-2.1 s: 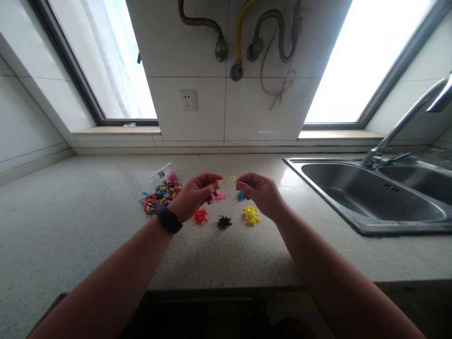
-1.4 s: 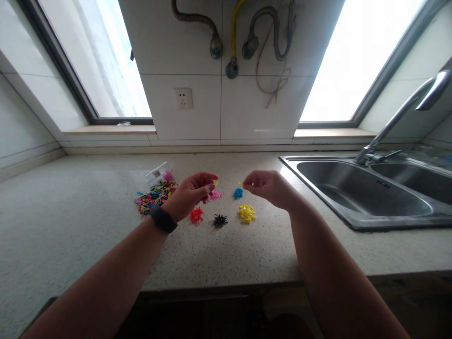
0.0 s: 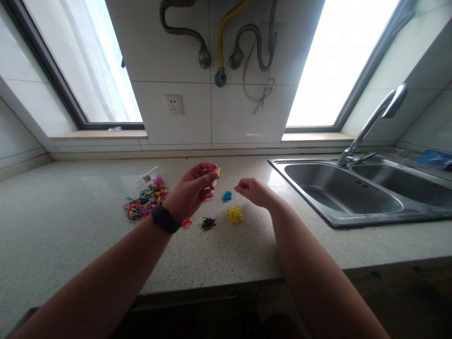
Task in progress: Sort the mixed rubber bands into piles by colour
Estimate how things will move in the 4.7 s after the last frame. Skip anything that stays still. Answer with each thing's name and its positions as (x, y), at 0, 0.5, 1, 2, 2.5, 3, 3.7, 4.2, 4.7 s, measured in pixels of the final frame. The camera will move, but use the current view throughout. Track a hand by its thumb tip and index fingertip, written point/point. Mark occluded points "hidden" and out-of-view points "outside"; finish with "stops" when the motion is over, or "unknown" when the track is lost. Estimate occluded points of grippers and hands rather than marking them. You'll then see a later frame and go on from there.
yellow rubber band: (218, 172) (232, 202) (231, 209) hidden hidden hidden hidden hidden hidden
red rubber band: hidden hidden hidden hidden hidden hidden hidden (173, 183) (201, 188)
black rubber band: hidden hidden hidden hidden hidden hidden hidden (171, 179) (197, 183)
left hand: (218, 175)/(216, 170) (233, 202)/(229, 200) (233, 207)/(231, 207) (160, 185)/(160, 186) (158, 204)/(156, 202) (160, 199)/(157, 202) (162, 187)/(163, 189) (171, 179)/(172, 182) (197, 183)/(197, 186)
right hand: (235, 188)/(240, 193) (233, 190)/(237, 195) (233, 191)/(237, 196) (228, 191)/(231, 196) (228, 193)/(231, 198) (228, 193)/(232, 198) (228, 194)/(232, 199) (227, 194)/(231, 198) (219, 193)/(222, 197)

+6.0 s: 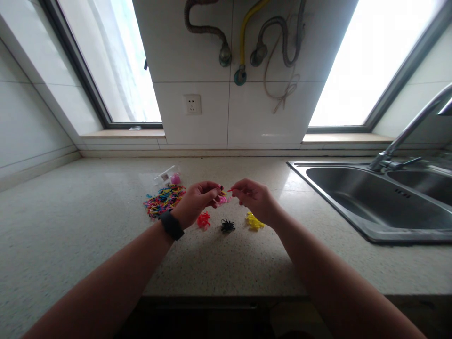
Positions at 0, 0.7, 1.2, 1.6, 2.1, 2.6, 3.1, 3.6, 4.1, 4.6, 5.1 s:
red rubber band: (230, 190) (234, 186) (228, 192) (203, 215) hidden hidden hidden hidden hidden hidden hidden
black rubber band: (222, 187) (214, 183) (212, 181) (207, 178) (210, 181) (214, 183) (218, 187) (219, 188) (224, 184) (226, 184) (227, 185)
yellow rubber band: (221, 193) (216, 189) (213, 187) (209, 183) (212, 185) (215, 188) stops
left hand: (221, 191)/(221, 190) (214, 186)/(214, 186) (212, 185)/(212, 183) (208, 181)/(208, 180) (211, 184)/(210, 183) (217, 189)/(217, 189) stops
right hand: (232, 192)/(232, 192) (238, 186)/(234, 188) (231, 191)/(228, 190) (205, 215)/(203, 216) (220, 195)/(220, 196) (218, 195)/(215, 186) (221, 193)/(221, 189) (219, 193)/(222, 193) (226, 188)/(226, 189) (231, 184)/(230, 189) (232, 184)/(231, 192)

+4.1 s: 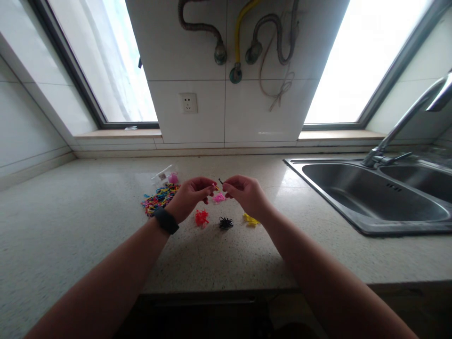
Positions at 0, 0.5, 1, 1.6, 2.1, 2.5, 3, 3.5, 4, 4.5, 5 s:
black rubber band: (221, 182) (223, 182) (225, 182) (225, 204) (228, 220) hidden hidden hidden hidden hidden hidden
yellow rubber band: (215, 187) (215, 187) (215, 188) (215, 188) (216, 191) (217, 192) (222, 193) (224, 192) (226, 189) (228, 188) (230, 189)
pink rubber band: (214, 184) (214, 184) (214, 184) (216, 185) (218, 188) (218, 187) (221, 189) (218, 186) (215, 181) (218, 185) (220, 191)
right hand: (223, 186)/(223, 187) (228, 182)/(227, 187) (230, 182)/(228, 190) (230, 203)/(231, 206) (232, 216)/(236, 220) (231, 209)/(234, 212) (224, 198)/(226, 200) (227, 196)/(229, 199) (230, 192)/(232, 196) (233, 190)/(234, 194) (234, 192)/(235, 194)

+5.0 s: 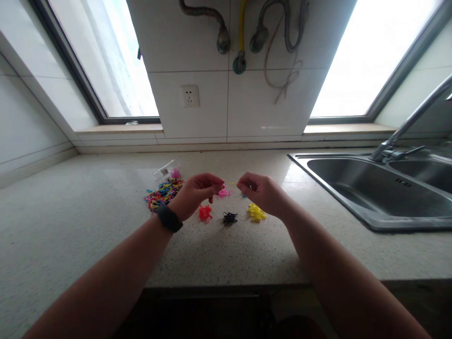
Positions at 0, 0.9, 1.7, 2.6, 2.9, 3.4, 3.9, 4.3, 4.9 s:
yellow rubber band: (234, 184) (239, 183) (254, 172) (262, 206) (263, 210) hidden hidden hidden hidden
left hand: (223, 189)/(223, 185) (220, 197)/(223, 195) (211, 192)/(214, 192) (211, 193)/(213, 193) (211, 193)/(213, 194) (211, 193)/(212, 193) (201, 179)/(204, 177) (183, 166)/(186, 163) (180, 179)/(181, 178)
right hand: (239, 187)/(240, 189) (245, 184)/(245, 187) (257, 173)/(254, 179) (266, 205)/(268, 209) (268, 211)/(270, 215) (270, 209)/(274, 215) (260, 195)/(263, 199) (257, 192)/(259, 196) (256, 193)/(258, 196)

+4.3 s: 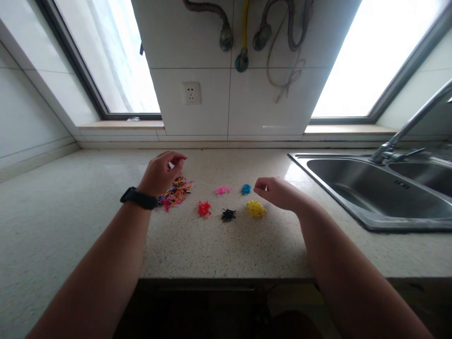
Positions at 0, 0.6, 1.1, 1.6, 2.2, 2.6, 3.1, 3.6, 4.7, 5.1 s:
black rubber band: hidden hidden hidden hidden hidden hidden (203, 177) (218, 186) (226, 193) (227, 193)
small bunch of mixed rubber bands: hidden hidden hidden hidden (177, 184) (185, 179) (199, 180) (215, 188) (223, 195) (224, 195)
left hand: (183, 162)/(186, 160) (180, 176)/(181, 174) (177, 189)/(177, 189) (177, 193)/(180, 193) (179, 186)/(179, 187) (186, 179)/(186, 179) (201, 178)/(200, 176) (218, 187)/(217, 185) (226, 195)/(223, 193) (228, 196)/(224, 194)
right hand: (256, 190)/(257, 194) (255, 190)/(257, 194) (254, 191)/(257, 195) (253, 192)/(257, 196) (253, 192)/(256, 196) (253, 192)/(255, 196) (248, 193)/(250, 196) (238, 190)/(238, 191) (229, 192)/(230, 195) (229, 192)/(232, 195)

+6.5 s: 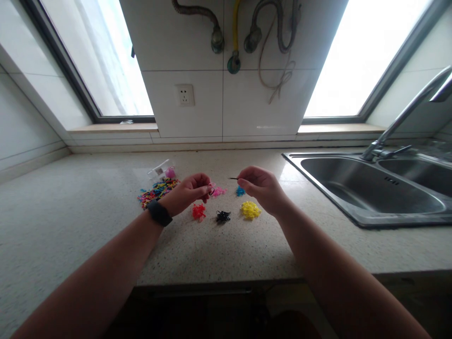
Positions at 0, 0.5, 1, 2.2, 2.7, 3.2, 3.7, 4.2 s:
small bunch of mixed rubber bands: (211, 189) (211, 190) (211, 189) (213, 192) (216, 192) (219, 188) (219, 184) (220, 184)
left hand: (212, 189)/(208, 188) (212, 190)/(208, 188) (211, 190)/(208, 188) (214, 191)/(211, 191) (218, 194)/(215, 193) (220, 191)/(216, 190) (221, 186)/(216, 186) (219, 184)/(215, 184)
right hand: (237, 181)/(239, 181) (237, 184)/(239, 182) (237, 187)/(238, 184) (229, 204)/(228, 206) (224, 193)/(224, 194) (219, 196)/(220, 193) (217, 196)/(227, 192) (224, 190)/(226, 191)

